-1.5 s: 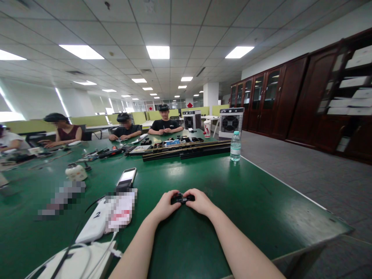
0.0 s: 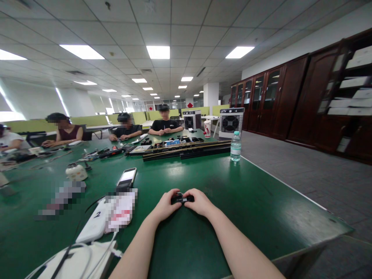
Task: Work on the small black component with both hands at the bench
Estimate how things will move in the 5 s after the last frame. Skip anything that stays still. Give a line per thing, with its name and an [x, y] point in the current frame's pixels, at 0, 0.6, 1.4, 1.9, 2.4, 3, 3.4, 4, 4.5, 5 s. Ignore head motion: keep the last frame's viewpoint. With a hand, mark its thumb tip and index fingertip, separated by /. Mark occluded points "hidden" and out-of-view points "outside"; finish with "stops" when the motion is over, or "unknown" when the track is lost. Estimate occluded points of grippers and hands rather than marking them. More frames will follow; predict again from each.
tiny metal insert: [185, 199] [185, 199] [188, 187] [193, 182] [196, 182] [197, 182] [197, 182] [189, 183] [184, 192] [184, 200]
right hand: [186, 204]/[183, 198] [186, 203]/[183, 198] [188, 190]/[188, 187] [193, 184]/[192, 180] [196, 183]/[197, 181] [197, 182]/[198, 181] [197, 182]/[197, 182] [189, 185]/[189, 182] [185, 195]/[182, 191] [185, 203]/[182, 199]

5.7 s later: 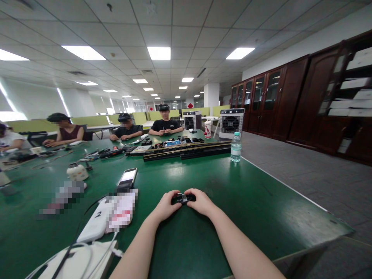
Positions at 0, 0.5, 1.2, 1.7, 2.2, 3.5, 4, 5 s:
tiny metal insert: [185, 199] [185, 199] [185, 197] [185, 198] [186, 199] [185, 200] [186, 193] [192, 185]
right hand: [189, 204]/[184, 195] [189, 202]/[183, 194] [189, 200]/[185, 192] [189, 200]/[184, 192] [187, 203]/[183, 197] [187, 203]/[183, 199] [187, 197]/[185, 193] [193, 186]/[193, 183]

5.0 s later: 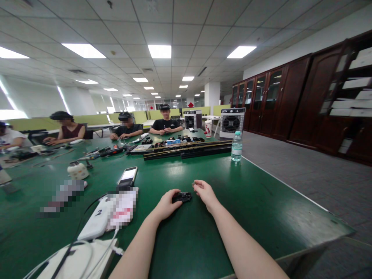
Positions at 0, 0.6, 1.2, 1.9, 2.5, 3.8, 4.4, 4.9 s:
tiny metal insert: [193, 184] [195, 183] [195, 183] [192, 184] [185, 191] [186, 199] stops
right hand: [193, 185]/[193, 182] [196, 185]/[196, 182] [196, 184]/[196, 182] [192, 183]/[192, 182] [187, 194]/[184, 190] [189, 202]/[183, 194] stops

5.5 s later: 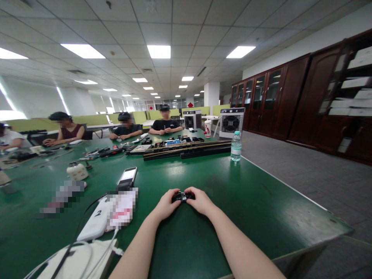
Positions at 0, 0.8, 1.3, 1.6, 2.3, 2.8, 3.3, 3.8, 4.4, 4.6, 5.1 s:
tiny metal insert: [184, 198] [184, 198] [185, 198] [185, 194] [189, 187] [193, 183] [195, 181] [196, 181] [197, 180] [196, 180] [191, 182]
right hand: [188, 201]/[183, 193] [186, 202]/[182, 196] [186, 201]/[183, 197] [187, 198]/[184, 194] [190, 189]/[190, 186] [193, 184]/[194, 182] [195, 183]/[197, 181] [198, 182]/[197, 181] [198, 181]/[197, 182] [197, 180]/[197, 182] [191, 182]/[192, 181]

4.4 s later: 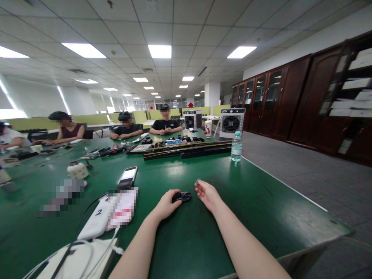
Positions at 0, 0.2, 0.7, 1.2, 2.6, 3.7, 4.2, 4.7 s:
tiny metal insert: [197, 180] [196, 180] [192, 182] [184, 192] [185, 197] hidden hidden [186, 191]
right hand: [198, 181]/[198, 181] [197, 180]/[197, 182] [192, 182]/[192, 181] [186, 196]/[182, 192] [188, 200]/[184, 192] [186, 200]/[184, 193] [187, 200]/[183, 195] [187, 195]/[185, 191]

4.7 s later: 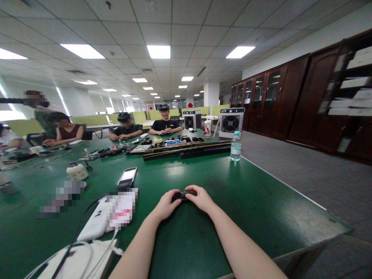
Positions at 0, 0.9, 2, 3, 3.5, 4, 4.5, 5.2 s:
tiny metal insert: [185, 191] [190, 184] [194, 182] [194, 182] [193, 181] [187, 187] hidden hidden
right hand: [186, 196]/[185, 191] [190, 186]/[191, 184] [194, 182]/[194, 181] [193, 182]/[193, 181] [192, 182]/[193, 181] [187, 191]/[186, 186] [185, 202]/[181, 197] [185, 201]/[181, 197]

